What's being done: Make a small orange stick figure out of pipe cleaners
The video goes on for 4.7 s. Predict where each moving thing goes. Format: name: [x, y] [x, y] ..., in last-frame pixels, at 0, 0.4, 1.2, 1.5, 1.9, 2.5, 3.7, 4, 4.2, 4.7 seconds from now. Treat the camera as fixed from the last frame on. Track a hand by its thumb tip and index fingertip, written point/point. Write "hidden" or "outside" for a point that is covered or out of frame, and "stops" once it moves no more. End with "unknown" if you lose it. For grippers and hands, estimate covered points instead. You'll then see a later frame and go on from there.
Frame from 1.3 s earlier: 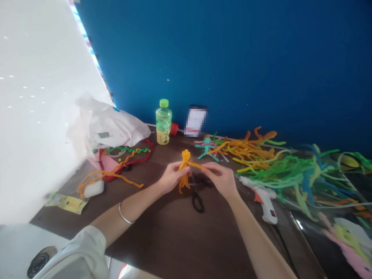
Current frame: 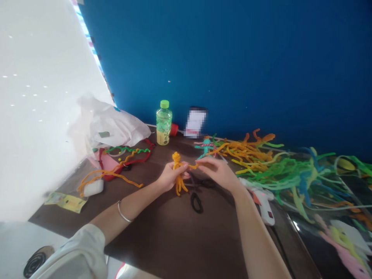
black scissors: [196, 190] [196, 190] [196, 190] [196, 190] [196, 191] [213, 187] [199, 189] [204, 185] [210, 176] hidden
left hand: [188, 165]/[188, 165] [192, 173]/[189, 168] [188, 169]/[187, 166] [185, 163]/[183, 161] [181, 163]/[181, 161] [180, 162]/[180, 162] [190, 172]/[187, 176] [188, 169]/[186, 172] [189, 168]/[188, 171] [190, 170]/[193, 170]
right hand: [199, 166]/[195, 163] [196, 169]/[195, 172] [193, 164]/[192, 167] [203, 166]/[201, 164] [203, 197]/[205, 189] [211, 192]/[215, 194] [196, 198]/[197, 199] [197, 189]/[203, 196] [202, 182]/[207, 187] [196, 174]/[197, 170]

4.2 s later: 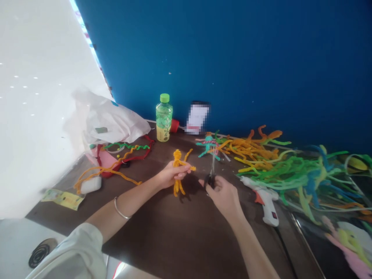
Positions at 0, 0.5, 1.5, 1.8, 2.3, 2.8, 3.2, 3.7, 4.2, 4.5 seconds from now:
orange pipe cleaner figure: [177, 170] [179, 170] [192, 177] [190, 168] [196, 172] [197, 172] [193, 172] [194, 172] [190, 172] [191, 172]
left hand: [190, 167]/[189, 169] [190, 168]/[194, 168] [193, 173]/[194, 173] [190, 165]/[192, 166] [194, 171]/[196, 167] [189, 166]/[188, 160] [193, 171]/[193, 163] [191, 170]/[192, 165] stops
right hand: [203, 181]/[208, 186] [198, 173]/[198, 168] [216, 168]/[211, 171] [204, 170]/[201, 166] [195, 173]/[195, 168] [196, 172]/[197, 170] [191, 173]/[192, 169] [193, 173]/[193, 170] [189, 173]/[188, 169] [188, 174]/[188, 170]

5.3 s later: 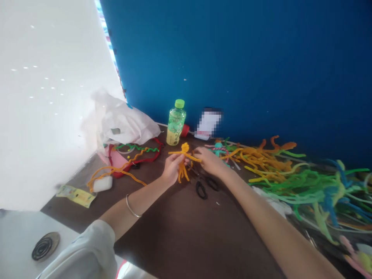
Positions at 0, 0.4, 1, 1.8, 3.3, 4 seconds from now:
orange pipe cleaner figure: [184, 159] [186, 159] [197, 169] [199, 173] [204, 180] [197, 171]
left hand: [185, 155]/[185, 156] [186, 156]/[185, 157] [199, 168]/[199, 168] [201, 172]/[199, 171] [203, 181]/[206, 181] [199, 170]/[201, 173]
right hand: [201, 160]/[191, 158] [199, 153]/[197, 153] [211, 160]/[207, 163] [211, 166]/[212, 169] [206, 173]/[206, 174] [205, 176]/[203, 172]

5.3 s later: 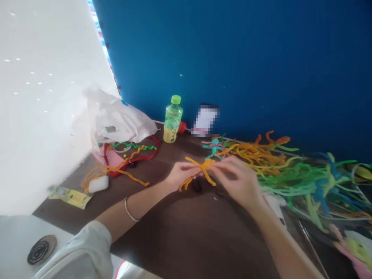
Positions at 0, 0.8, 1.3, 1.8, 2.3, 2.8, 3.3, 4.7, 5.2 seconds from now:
orange pipe cleaner figure: [200, 170] [199, 168] [197, 167] [199, 170] [201, 173] [203, 175] [204, 176] [206, 183] [204, 184]
left hand: [200, 169]/[201, 169] [201, 171]/[203, 170] [199, 169]/[200, 167] [201, 171]/[200, 167] [204, 178]/[203, 170] [204, 179]/[204, 172] [204, 180]/[206, 174] stops
right hand: [215, 165]/[213, 165] [206, 170]/[206, 173] [205, 170]/[203, 172] [206, 167]/[204, 172] [205, 168]/[206, 172] [206, 168]/[207, 171] [208, 170]/[208, 173] [207, 176]/[202, 177] [206, 180]/[199, 180]

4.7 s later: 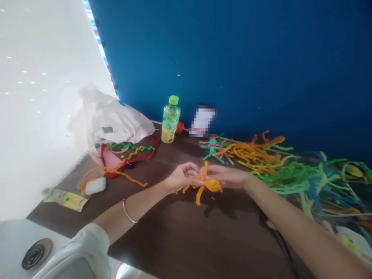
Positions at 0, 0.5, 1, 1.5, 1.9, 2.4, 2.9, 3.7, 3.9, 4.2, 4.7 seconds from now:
orange pipe cleaner figure: [204, 184] [203, 185] [202, 183] [201, 183] [207, 182] [217, 177] [214, 185] [216, 184] [214, 182] stops
left hand: [202, 184]/[197, 172] [201, 183]/[197, 173] [199, 178]/[195, 171] [200, 177]/[196, 172] [205, 180]/[203, 178] [216, 181]/[212, 176] [216, 182]/[214, 165] [216, 184]/[211, 172] [214, 179]/[209, 165] [210, 178]/[206, 167] [211, 183]/[213, 175]
right hand: [205, 177]/[200, 178] [204, 180]/[198, 180] [205, 179]/[201, 181] [204, 175]/[204, 177] [210, 178]/[208, 179] [227, 182]/[219, 176] [225, 187]/[220, 187] [222, 183]/[227, 180] [233, 182]/[226, 183] [232, 186]/[228, 187] [218, 182]/[217, 184]

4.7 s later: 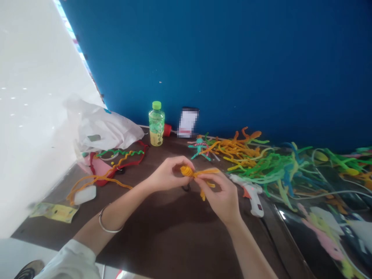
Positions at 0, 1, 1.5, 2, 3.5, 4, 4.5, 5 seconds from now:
orange pipe cleaner figure: [194, 175] [194, 180] [194, 180] [191, 179] [195, 188] [195, 179] [198, 187] [196, 190]
left hand: [191, 179]/[193, 171] [192, 182]/[193, 175] [192, 180]/[192, 170] [192, 167]/[189, 169] [197, 181]/[197, 181] [198, 178]/[195, 180] [200, 185]/[196, 185] [196, 188]/[194, 188]
right hand: [198, 177]/[198, 179] [195, 182]/[196, 180] [197, 181]/[195, 181] [202, 176]/[199, 178] [204, 178]/[201, 183] [203, 177]/[201, 180] [201, 182]/[201, 185] [199, 184]/[197, 186]

